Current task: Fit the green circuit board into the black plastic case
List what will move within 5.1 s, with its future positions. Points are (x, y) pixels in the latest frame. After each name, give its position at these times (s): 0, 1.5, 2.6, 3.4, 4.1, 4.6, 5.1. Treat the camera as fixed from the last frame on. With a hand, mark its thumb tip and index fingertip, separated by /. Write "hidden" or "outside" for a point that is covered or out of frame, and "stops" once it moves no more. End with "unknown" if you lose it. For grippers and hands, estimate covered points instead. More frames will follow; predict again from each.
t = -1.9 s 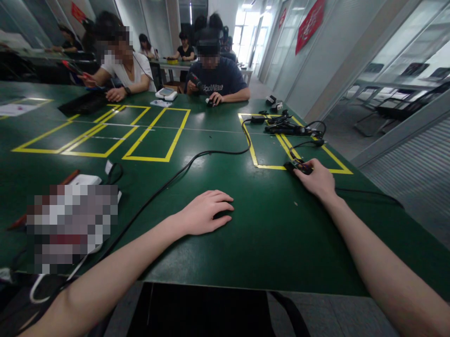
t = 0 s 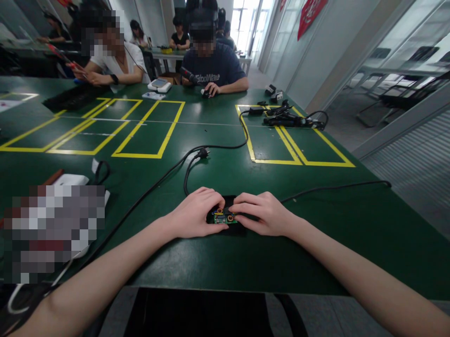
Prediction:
green circuit board with attached black cables: (224, 217) (226, 205) (225, 200) (224, 194) (229, 191) (229, 203) (228, 209)
black plastic case base: (229, 229) (232, 226) (227, 216) (229, 210) stops
black plastic case lid: (228, 201) (227, 191) (224, 186) (226, 180) stops
left hand: (227, 227)/(220, 214) (223, 218)/(225, 200) (218, 206)/(220, 194) (208, 185)/(201, 196) (210, 183)/(195, 196) (210, 198)/(193, 201) (207, 204)/(191, 205)
right hand: (236, 217)/(230, 213) (232, 206)/(228, 195) (233, 206)/(226, 194) (249, 183)/(265, 196) (251, 180)/(271, 192) (249, 193)/(270, 202) (248, 198)/(273, 202)

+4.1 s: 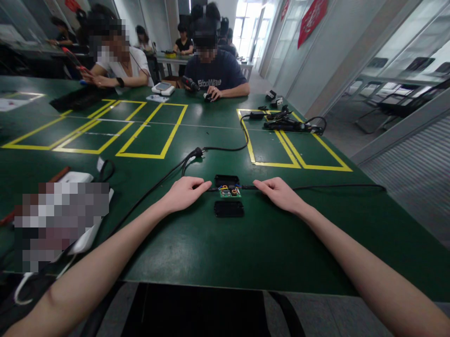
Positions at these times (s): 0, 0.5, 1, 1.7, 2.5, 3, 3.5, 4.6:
green circuit board with attached black cables: (229, 192) (229, 204) (228, 209) (228, 211) (228, 209) (226, 200) stops
black plastic case base: (229, 209) (229, 209) (229, 209) (229, 212) (229, 209) (227, 201) stops
left hand: (211, 183)/(196, 196) (211, 198)/(194, 201) (208, 204)/(192, 205) (207, 209)/(191, 209) (208, 207)/(194, 211) (208, 198)/(210, 202) (211, 202)/(217, 192) (216, 209)/(222, 194)
right hand: (251, 181)/(271, 194) (249, 194)/(269, 203) (247, 199)/(272, 204) (249, 207)/(248, 206) (242, 217)/(246, 215) (240, 206)/(240, 206) (244, 192)/(236, 184) (240, 193)/(232, 183)

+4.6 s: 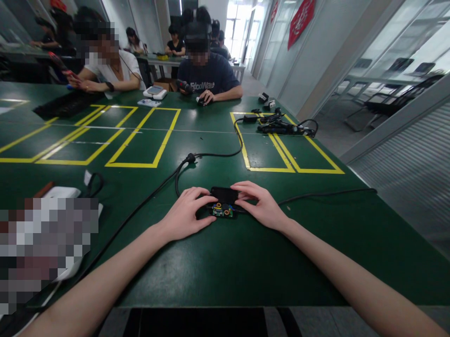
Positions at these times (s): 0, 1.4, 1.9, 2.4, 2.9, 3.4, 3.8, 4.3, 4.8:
black plastic case lid: (224, 195) (223, 203) (224, 207) (225, 209) stops
left hand: (212, 217)/(218, 202) (211, 217)/(216, 196) (212, 217)/(219, 202) (213, 218)/(219, 204) (212, 217)/(217, 206) (220, 220)/(218, 213) (222, 223)/(223, 207) (226, 219)/(222, 207) (227, 224)/(216, 213)
right hand: (236, 201)/(227, 191) (234, 213)/(235, 210) (237, 217)/(239, 215) (234, 222)/(227, 210) (233, 217)/(224, 205) (228, 220)/(224, 210) (226, 225)/(225, 213) (231, 219)/(222, 205) (238, 214)/(226, 205)

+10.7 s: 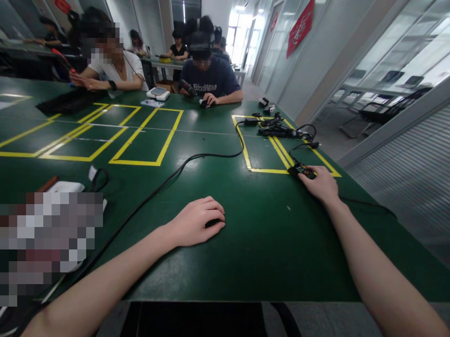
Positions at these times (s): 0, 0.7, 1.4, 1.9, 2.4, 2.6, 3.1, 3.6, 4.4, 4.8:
green circuit board with attached black cables: (301, 169) (254, 190) (230, 226) (224, 218) (221, 207) (222, 205) (223, 207) (223, 216) (223, 221) (221, 214)
black plastic case base: (294, 173) (250, 199) (231, 245) (228, 238) (224, 223) (224, 223) (224, 223) (224, 223) (224, 223) (223, 217)
black plastic case lid: hidden (246, 183) (218, 205) (217, 201) (221, 194) stops
left hand: (224, 224)/(224, 227) (223, 222)/(227, 220) (220, 238)/(219, 206) (212, 214)/(205, 207) (210, 206)/(203, 209) (209, 204)/(204, 207) (205, 201)/(198, 207) (206, 200)/(191, 211) (208, 203)/(190, 215) (207, 198)/(192, 208)
right hand: (297, 174)/(301, 170) (252, 196)/(248, 188) (231, 232)/(220, 219) (227, 227)/(217, 207) (222, 212)/(219, 199) (235, 206)/(228, 194) (241, 205)/(243, 211) (241, 208)/(247, 220) (239, 214)/(243, 221) (239, 213)/(241, 216)

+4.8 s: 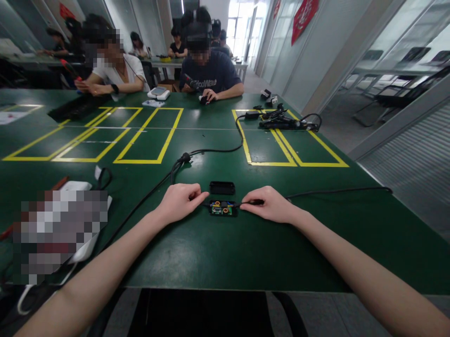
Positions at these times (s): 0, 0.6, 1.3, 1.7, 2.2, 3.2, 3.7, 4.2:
left hand: (207, 193)/(193, 203) (210, 200)/(197, 210) (212, 200)/(198, 210) (211, 194)/(209, 193) (218, 218)/(219, 197) (215, 214)/(218, 199) (215, 214)/(220, 199) (215, 213)/(216, 203)
right hand: (239, 207)/(242, 210) (237, 218)/(238, 212) (236, 216)/(239, 212) (233, 209)/(238, 208) (237, 194)/(228, 189) (238, 197)/(239, 199) (238, 196)/(242, 198) (237, 197)/(240, 194)

